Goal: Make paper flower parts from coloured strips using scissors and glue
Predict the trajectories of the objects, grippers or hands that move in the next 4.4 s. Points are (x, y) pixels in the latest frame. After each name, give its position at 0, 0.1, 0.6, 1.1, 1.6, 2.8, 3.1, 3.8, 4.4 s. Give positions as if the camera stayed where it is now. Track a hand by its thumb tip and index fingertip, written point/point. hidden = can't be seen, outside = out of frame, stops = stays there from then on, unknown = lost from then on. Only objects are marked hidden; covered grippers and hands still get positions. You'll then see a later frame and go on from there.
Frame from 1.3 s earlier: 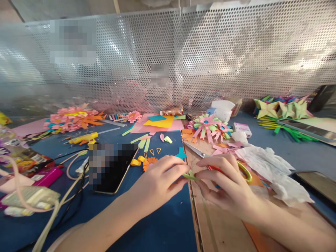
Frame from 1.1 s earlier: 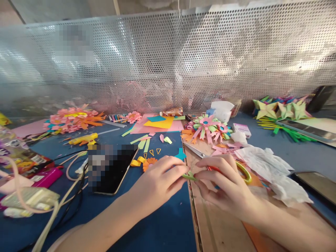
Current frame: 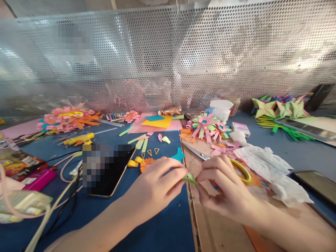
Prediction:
light green paper loop: (190, 179) (190, 179) (190, 181) (191, 179) (189, 179) (196, 212) (199, 215) (198, 216) (193, 201)
left hand: (181, 180)/(188, 176) (181, 180)/(188, 176) (181, 180)/(189, 176) (182, 181)/(192, 168) (183, 184)/(191, 168) (193, 234)/(193, 201) (194, 221)/(190, 201) (187, 209)/(191, 198) (180, 192)/(187, 191)
right hand: (201, 181)/(200, 182) (201, 181)/(200, 182) (202, 183)/(201, 185) (203, 182)/(202, 182) (204, 186)/(203, 186) (211, 211)/(216, 220) (214, 214)/(219, 224) (215, 212)/(215, 226) (209, 206)/(206, 215)

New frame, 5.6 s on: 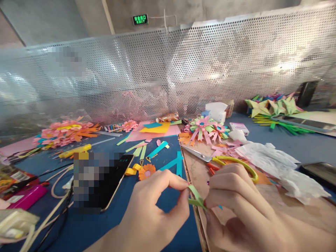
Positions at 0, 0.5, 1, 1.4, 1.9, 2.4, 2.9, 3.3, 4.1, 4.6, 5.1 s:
light green paper loop: (196, 197) (196, 194) (193, 189) (193, 188) (193, 188) (192, 187) (193, 188) (191, 188) (198, 211) (198, 215) (187, 176)
left hand: (183, 189)/(189, 193) (184, 186)/(187, 190) (185, 181)/(187, 186) (188, 183)/(188, 186) (188, 181)/(189, 183) (185, 183)/(188, 184) (188, 185)/(188, 188) (188, 184)/(187, 187) (198, 213)/(202, 214) (198, 217)/(202, 216) (180, 174)/(178, 177)
right hand: (212, 199)/(210, 208) (212, 195)/(209, 200) (208, 194)/(206, 198) (206, 195)/(202, 199) (202, 197)/(198, 195) (203, 203)/(199, 195) (205, 209)/(194, 198) (206, 208)/(194, 191) (199, 232)/(188, 205) (203, 238)/(194, 214) (193, 197)/(189, 178)

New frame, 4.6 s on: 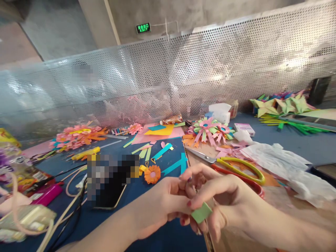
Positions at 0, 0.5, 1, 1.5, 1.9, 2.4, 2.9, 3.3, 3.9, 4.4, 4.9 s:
light green paper loop: (201, 212) (191, 176) (192, 180) (196, 174) (192, 178) (192, 182) (193, 188) (190, 179) (178, 146) (170, 145) (163, 146)
left hand: (201, 215)/(205, 214) (184, 174)/(182, 177) (189, 181)/(188, 180) (186, 167)/(190, 170) (188, 169)/(187, 165) (189, 171)/(189, 170) (190, 180)/(193, 173) (184, 171)/(186, 166) (156, 151)/(158, 150) (159, 155)/(158, 157) (159, 151)/(161, 153)
right hand: (206, 233)/(196, 209) (197, 196)/(192, 177) (208, 183)/(205, 187) (212, 182)/(208, 182) (206, 184)/(201, 179) (209, 182)/(202, 185) (213, 187)/(202, 195) (201, 179)/(196, 177) (183, 144)/(184, 147) (173, 146)/(173, 144) (164, 148)/(166, 152)

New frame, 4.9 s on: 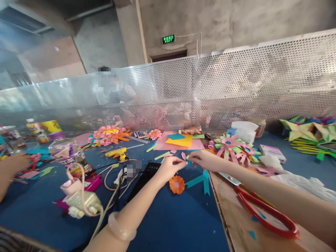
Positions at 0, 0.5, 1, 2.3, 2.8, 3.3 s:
light green paper strip: (162, 155) (165, 156) (163, 157) hidden hidden (152, 132)
yellow hot glue gun: (118, 153) (118, 153) (118, 153) hidden hidden (152, 126)
left hand: (185, 162)/(185, 163) (162, 158)/(161, 156) (162, 159)/(160, 156) unknown
right hand: (189, 159)/(189, 163) (198, 178)/(196, 173) (168, 156)/(167, 152) (170, 187)/(170, 188) (174, 178)/(169, 184) (170, 145)/(168, 146)

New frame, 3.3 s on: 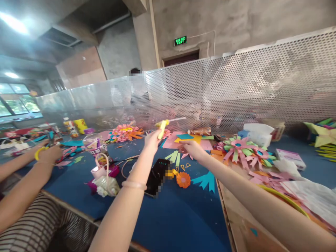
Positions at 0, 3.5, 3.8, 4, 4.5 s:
yellow hot glue gun: (162, 125) (143, 125) (144, 128) (145, 127) (137, 125)
left hand: (159, 128)/(160, 127) (163, 133)/(166, 134) (165, 134)/(167, 135) (168, 134)/(171, 135) (163, 133)/(165, 135)
right hand: (178, 143)/(176, 144) (96, 167)/(98, 166) (99, 169)/(99, 166) (100, 169)/(100, 166) (112, 162)/(112, 159)

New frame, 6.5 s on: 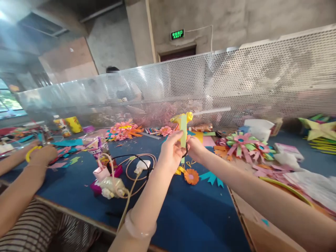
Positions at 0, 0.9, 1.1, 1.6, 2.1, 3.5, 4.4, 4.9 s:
light green paper strip: (184, 130) (182, 139) (179, 139) (174, 138) (172, 135) (183, 150) (198, 151) (174, 141)
yellow hot glue gun: (182, 120) (220, 145) (215, 151) (214, 155) (222, 149) (224, 151) (224, 154) (214, 159)
left hand: (184, 132)/(184, 132) (185, 141)/(181, 139) (181, 141)/(178, 138) (174, 140)/(172, 138) (175, 138)/(174, 136) (183, 142)/(184, 141) (204, 155)/(200, 152) (175, 141)/(173, 139)
right hand: (176, 137)/(176, 137) (213, 149)/(207, 151) (208, 157)/(204, 164) (206, 160)/(206, 170) (213, 151)/(210, 160) (212, 155)/(213, 159) (207, 161)/(210, 162) (203, 162)/(207, 173)

